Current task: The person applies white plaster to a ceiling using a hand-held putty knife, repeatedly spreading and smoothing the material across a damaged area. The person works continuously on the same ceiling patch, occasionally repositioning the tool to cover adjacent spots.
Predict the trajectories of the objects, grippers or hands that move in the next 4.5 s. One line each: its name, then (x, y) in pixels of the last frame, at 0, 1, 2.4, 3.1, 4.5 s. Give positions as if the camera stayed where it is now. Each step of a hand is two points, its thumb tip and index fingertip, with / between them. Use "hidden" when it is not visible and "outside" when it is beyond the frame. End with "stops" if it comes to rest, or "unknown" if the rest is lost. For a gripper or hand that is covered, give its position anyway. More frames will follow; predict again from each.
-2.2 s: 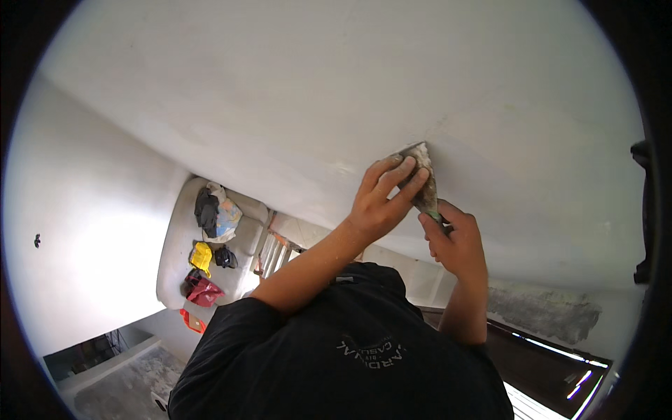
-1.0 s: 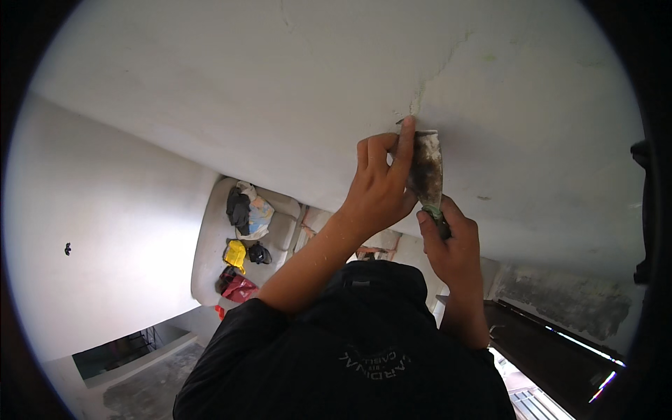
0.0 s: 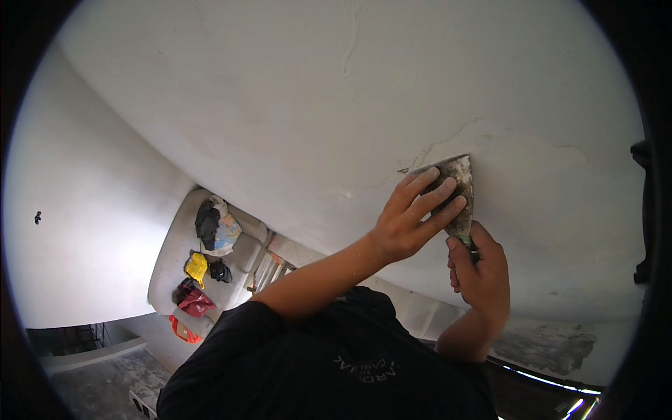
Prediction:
green-handled putty knife: (457, 210) (459, 194) (455, 175) (469, 216) (473, 201)
left hand: (442, 215)/(458, 201) (441, 202)/(455, 179) (428, 166)/(452, 153) (451, 209)/(480, 202) (470, 185)/(490, 177)
right hand: (449, 239)/(451, 240) (458, 237)/(461, 230) (444, 199)/(443, 207) (448, 241)/(436, 224) (451, 228)/(427, 220)

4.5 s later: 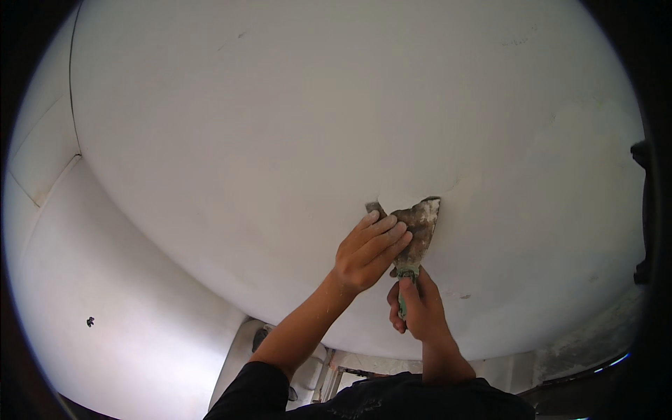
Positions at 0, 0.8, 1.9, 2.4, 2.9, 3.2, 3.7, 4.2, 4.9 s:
green-handled putty knife: (410, 253) (423, 197) (408, 329) (415, 316) (492, 247) (498, 251) (499, 243) (502, 243) (487, 252)
left hand: (400, 245)/(405, 234) (407, 201)/(415, 178) (396, 337)/(401, 323) (400, 315)/(409, 297) (457, 245)/(468, 227) (449, 236)/(456, 220) (447, 249)/(456, 229) (468, 261)/(480, 229) (390, 5)/outside
right hand: (404, 275)/(393, 277) (421, 242)/(413, 255) (412, 354)/(420, 351) (417, 343)/(414, 333) (494, 273)/(489, 253) (504, 265)/(495, 265) (498, 262)/(496, 254) (500, 269)/(500, 252) (485, 273)/(483, 268)

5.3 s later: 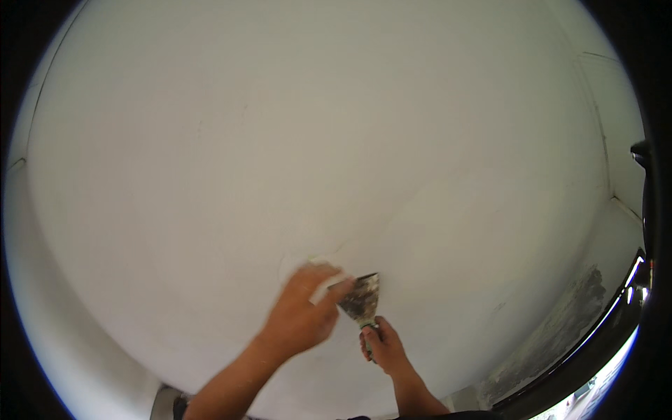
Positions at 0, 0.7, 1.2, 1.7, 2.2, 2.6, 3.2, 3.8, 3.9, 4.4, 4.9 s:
green-handled putty knife: (364, 311) (362, 316) (351, 320) (327, 334) (319, 338) (345, 338) (354, 349) (330, 336) (328, 335) (324, 335) (356, 340)
left hand: (330, 299)/(350, 276) (359, 314)/(365, 300) (344, 315)/(349, 305) (321, 319)/(326, 314) (318, 325)/(324, 317) (337, 334)/(343, 322) (352, 342)/(353, 330) (329, 330)/(332, 321) (328, 329)/(331, 320) (322, 329)/(323, 317) (353, 336)/(360, 326)
right hand: (364, 329)/(363, 327) (359, 337)/(357, 315) (350, 344)/(346, 322) (328, 351)/(322, 333) (322, 365)/(326, 338) (344, 370)/(351, 342) (347, 378)/(352, 351) (325, 365)/(327, 341) (325, 365)/(327, 340) (320, 367)/(324, 337) (359, 363)/(350, 344)

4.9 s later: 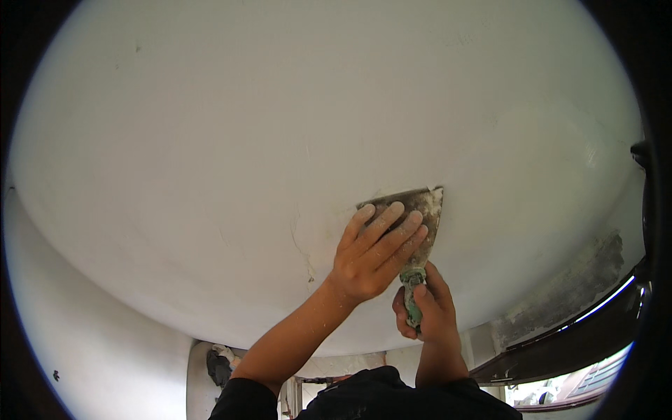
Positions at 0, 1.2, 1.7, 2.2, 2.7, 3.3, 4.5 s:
green-handled putty knife: (414, 252) (438, 279) (407, 300) (452, 267) (433, 260) (457, 253) (487, 238)
left hand: (411, 246)/(420, 232) (430, 286)/(449, 264) (380, 339)/(388, 317) (380, 339)/(377, 322) (383, 338)/(378, 327) (365, 388)/(359, 389) (369, 360)/(363, 355)
right hand: (419, 282)/(401, 259) (427, 313)/(417, 290) (403, 331)/(410, 316) (429, 292)/(427, 284) (424, 280)/(422, 281) (434, 257)/(434, 259) (464, 240)/(465, 246)

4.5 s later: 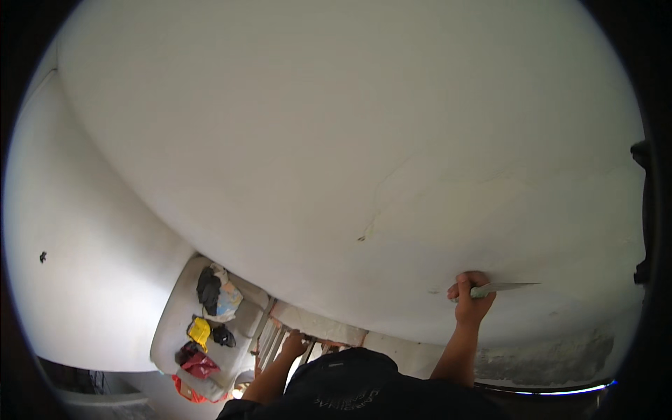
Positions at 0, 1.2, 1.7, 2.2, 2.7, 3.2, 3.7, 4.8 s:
green-handled putty knife: (494, 288) (488, 276) (493, 274) (494, 273) (493, 272) (494, 274) (481, 276) (532, 258)
left hand: (307, 345)/(304, 336) (303, 339)/(295, 333) (301, 340)/(298, 332) (302, 341)/(297, 334) (303, 340)/(296, 332) (302, 341)/(296, 333) (295, 341)/(292, 333) (540, 245)/(568, 229)
right hand: (462, 274)/(459, 282) (456, 272)/(453, 276) (459, 268)/(457, 275) (460, 266)/(455, 275) (460, 265)/(456, 272) (460, 266)/(455, 275) (451, 267)/(446, 275) (523, 322)/(530, 266)

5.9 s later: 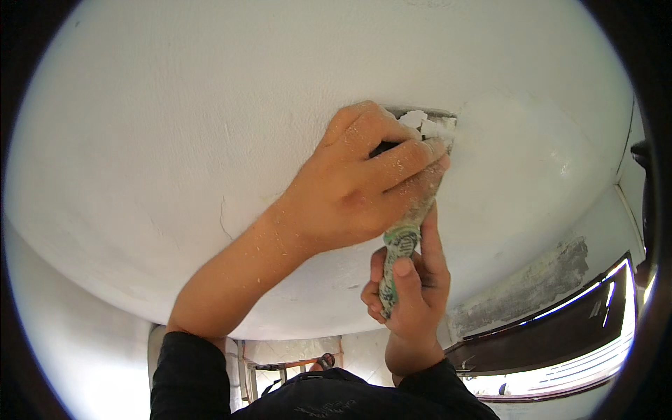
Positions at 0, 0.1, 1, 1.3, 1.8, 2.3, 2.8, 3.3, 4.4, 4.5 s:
green-handled putty knife: (407, 205) (407, 204) (437, 207) (448, 192) (459, 150) (413, 244) (419, 319) (413, 321) (384, 254) (381, 250)
left hand: (410, 194)/(432, 169) (410, 193)/(433, 169) (429, 188)/(458, 164) (443, 169)/(467, 145) (451, 121)/(474, 101) (411, 238)/(434, 213) (380, 331)/(395, 314) (376, 342)/(385, 321) (380, 281)/(412, 263) (385, 259)/(413, 242)
right hand: (402, 258)/(414, 200) (403, 254)/(419, 200) (444, 242)/(448, 197) (451, 227)/(456, 178) (466, 193)/(471, 139) (411, 286)/(428, 240) (431, 338)/(435, 325) (413, 330)/(417, 333) (391, 306)/(384, 275) (387, 302)/(380, 269)

